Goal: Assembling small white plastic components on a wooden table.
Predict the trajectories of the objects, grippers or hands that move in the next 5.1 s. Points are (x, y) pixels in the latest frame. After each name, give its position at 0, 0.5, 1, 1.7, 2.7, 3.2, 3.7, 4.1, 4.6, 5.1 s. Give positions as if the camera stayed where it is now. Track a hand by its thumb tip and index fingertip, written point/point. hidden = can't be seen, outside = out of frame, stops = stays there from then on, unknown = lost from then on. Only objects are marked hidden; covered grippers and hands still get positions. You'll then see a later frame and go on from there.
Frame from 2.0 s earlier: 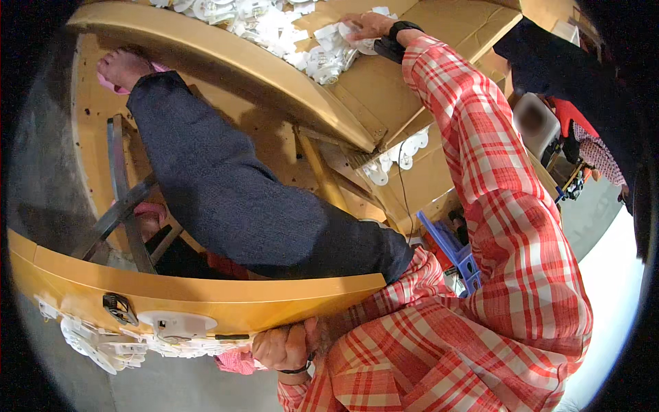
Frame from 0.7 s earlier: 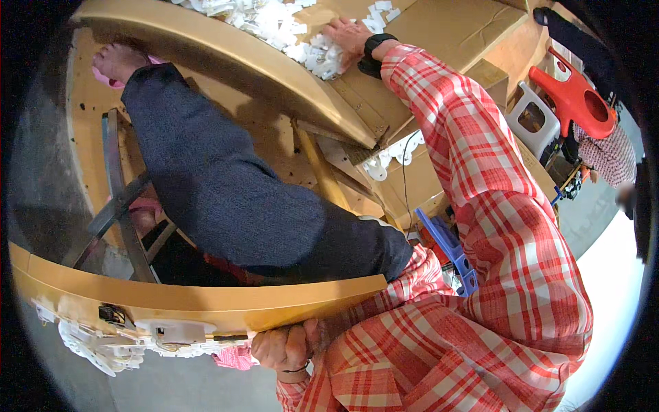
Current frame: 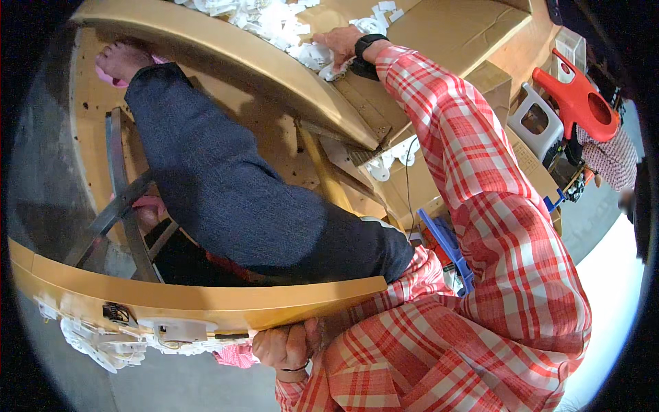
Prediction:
bunch of white round plastic housings: (325, 60) (323, 60) (382, 64) (282, 17) (107, 320) (121, 312) stops
bunch of white round plastic housings: hidden hidden hidden hidden hidden hidden (287, 160) (287, 160) (355, 35) (358, 39)
left hand: (131, 45)/(117, 42) (126, 46)/(112, 44) (242, 105)/(231, 108) (268, 266)/(261, 286) (257, 242)/(249, 239) (253, 235)/(243, 238) (250, 238)/(246, 256) (264, 253)/(260, 271) (303, 289)/(291, 303) (151, 41)/(139, 38)
right hand: (338, 71)/(319, 43) (341, 73)/(315, 51) (370, 69)/(354, 56) (320, 3)/outside (101, 286)/(88, 286) (73, 276)/(72, 241) outside/(271, 7) (330, 31)/(331, 14) (360, 29)/(368, 8) (370, 39)/(357, 20)

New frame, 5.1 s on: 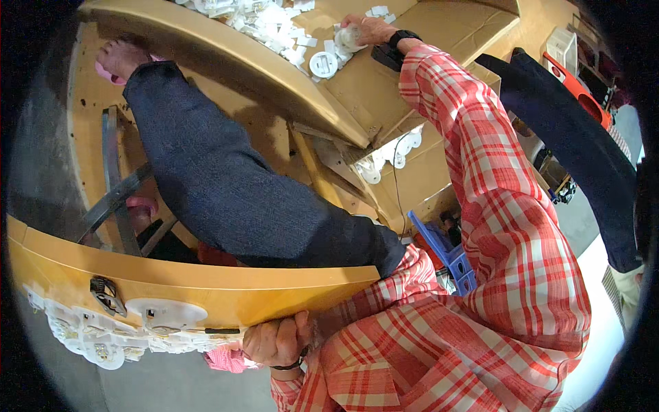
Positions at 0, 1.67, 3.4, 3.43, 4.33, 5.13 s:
bunch of white round plastic housings: (348, 39) (372, 54) (121, 297) (113, 305) stops
small black-handled screwdriver: (219, 331) (219, 331) (219, 331) (219, 331) (158, 270) (148, 257)
left hand: (131, 49)/(119, 46) (315, 273)/(301, 286) (230, 184)/(223, 179) (229, 184)/(222, 180) (124, 273)/(112, 280) (120, 266)/(100, 274)
right hand: (356, 43)/(342, 25) (370, 59)/(376, 36) (102, 261)/(79, 241) (105, 259)/(80, 240) (155, 203)/(149, 198) (149, 181)/(141, 174)

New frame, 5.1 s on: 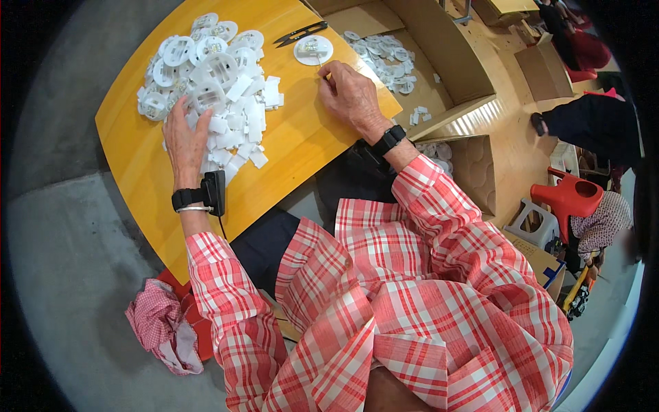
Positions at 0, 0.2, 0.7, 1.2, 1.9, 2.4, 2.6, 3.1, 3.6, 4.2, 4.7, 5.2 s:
small black-handled screwdriver: (325, 74) (319, 79) (313, 69) (312, 72) (295, 82) stops
white round plastic housing: (207, 97) (207, 97) (193, 106) (182, 109) (226, 157) (241, 156) (243, 158) (245, 159) (241, 163) (201, 181) (203, 178) (214, 173)
left hand: (209, 112)/(184, 100) (201, 112)/(177, 102) (210, 107)/(185, 88) (189, 104)/(175, 108) (246, 155)/(224, 139) (235, 155)/(231, 142) (232, 154)/(233, 143) (250, 158)/(233, 134) (245, 157)/(229, 135) (199, 170)/(189, 165) (204, 168)/(193, 162) (216, 159)/(204, 148)
right hand: (324, 83)/(327, 74) (315, 84)/(321, 74) (318, 85)/(323, 80) (310, 92)/(313, 89) (256, 135)/(257, 123) (256, 134)/(265, 128) (257, 126)/(264, 126) (258, 126)/(265, 131) (255, 129)/(262, 134) (254, 137)/(249, 128) (254, 153)/(249, 141) (249, 159)/(252, 143)

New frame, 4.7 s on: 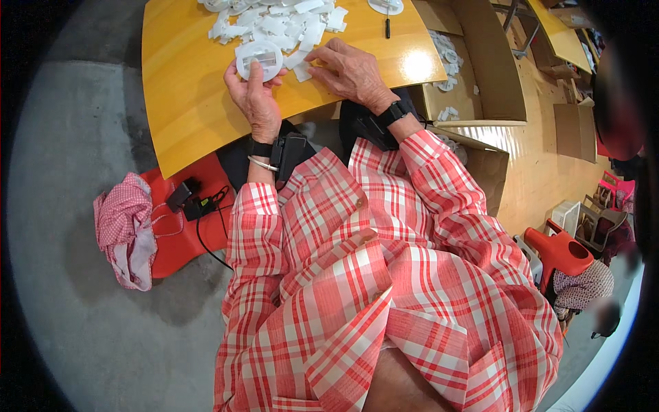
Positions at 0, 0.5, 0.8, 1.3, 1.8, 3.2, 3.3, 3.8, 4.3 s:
white round plastic housing: (258, 60) (275, 59) (266, 54) (257, 54) (262, 52) (278, 51) (283, 51) (288, 51) (288, 50)
white rectangular battery cover: (303, 72) (302, 64) (298, 63) (302, 71) (308, 74) (315, 51) (315, 52) (297, 51) (290, 46)
left hand: (256, 62)/(243, 56) (272, 57)/(263, 45) (262, 55)/(252, 44) (251, 55)/(246, 45) (239, 56)/(249, 44) (268, 54)/(265, 36) (276, 56)/(271, 36) (286, 60)/(278, 35) (287, 59)/(279, 34)
right hand: (312, 71)/(312, 58) (305, 74)/(315, 61) (307, 65)/(315, 54) (307, 73)/(307, 57) (309, 78)/(309, 62) (322, 58)/(322, 51) (321, 58)/(320, 48) (309, 53)/(307, 46) (302, 45)/(305, 37)

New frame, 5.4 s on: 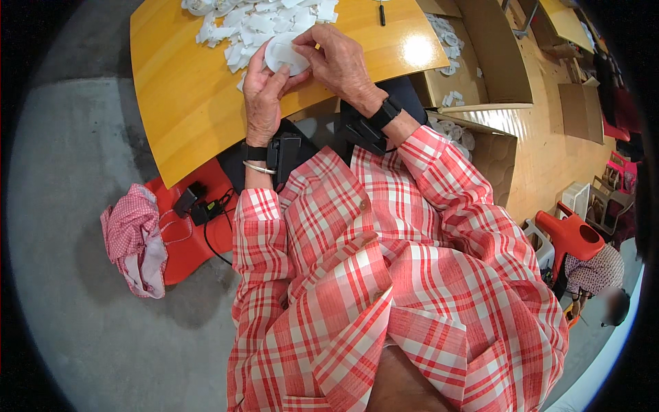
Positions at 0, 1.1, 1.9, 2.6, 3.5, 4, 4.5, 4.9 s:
left hand: (287, 65)/(275, 40) (280, 58)/(272, 48) (285, 54)/(284, 50) stops
right hand: (299, 50)/(302, 45) (296, 68)/(301, 44) (304, 56)/(305, 40) (303, 61)/(305, 43) (301, 63)/(303, 46) (304, 61)/(302, 44) (307, 54)/(312, 47) (304, 56)/(314, 51)

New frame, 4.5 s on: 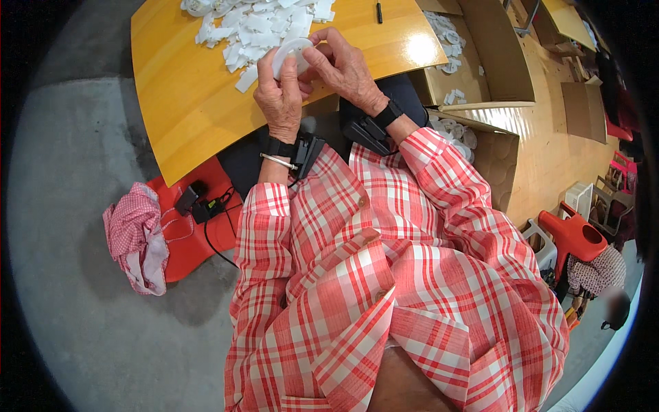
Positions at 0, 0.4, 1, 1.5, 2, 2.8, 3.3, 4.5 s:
white round plastic housing: (293, 58) (293, 60) (293, 57) (291, 57) (291, 55) (503, 111) hidden (382, 74)
white rectangular battery cover: (295, 56) (294, 58) (293, 55) (291, 55) (291, 53) hidden hidden (382, 73)
left hand: (291, 59)/(284, 50) (292, 59)/(283, 51) (271, 55)/(286, 44) (293, 58)/(285, 47) (270, 53)/(285, 44) (233, 63)/(231, 62) (231, 44)/(232, 44) (374, 69)/(384, 63)
right hand: (306, 53)/(312, 46) (304, 55)/(314, 51) (311, 46)/(313, 45) (304, 59)/(309, 45) (308, 52)/(308, 42) (500, 120)/(497, 117) (457, 166)/(458, 167) (406, 82)/(401, 68)

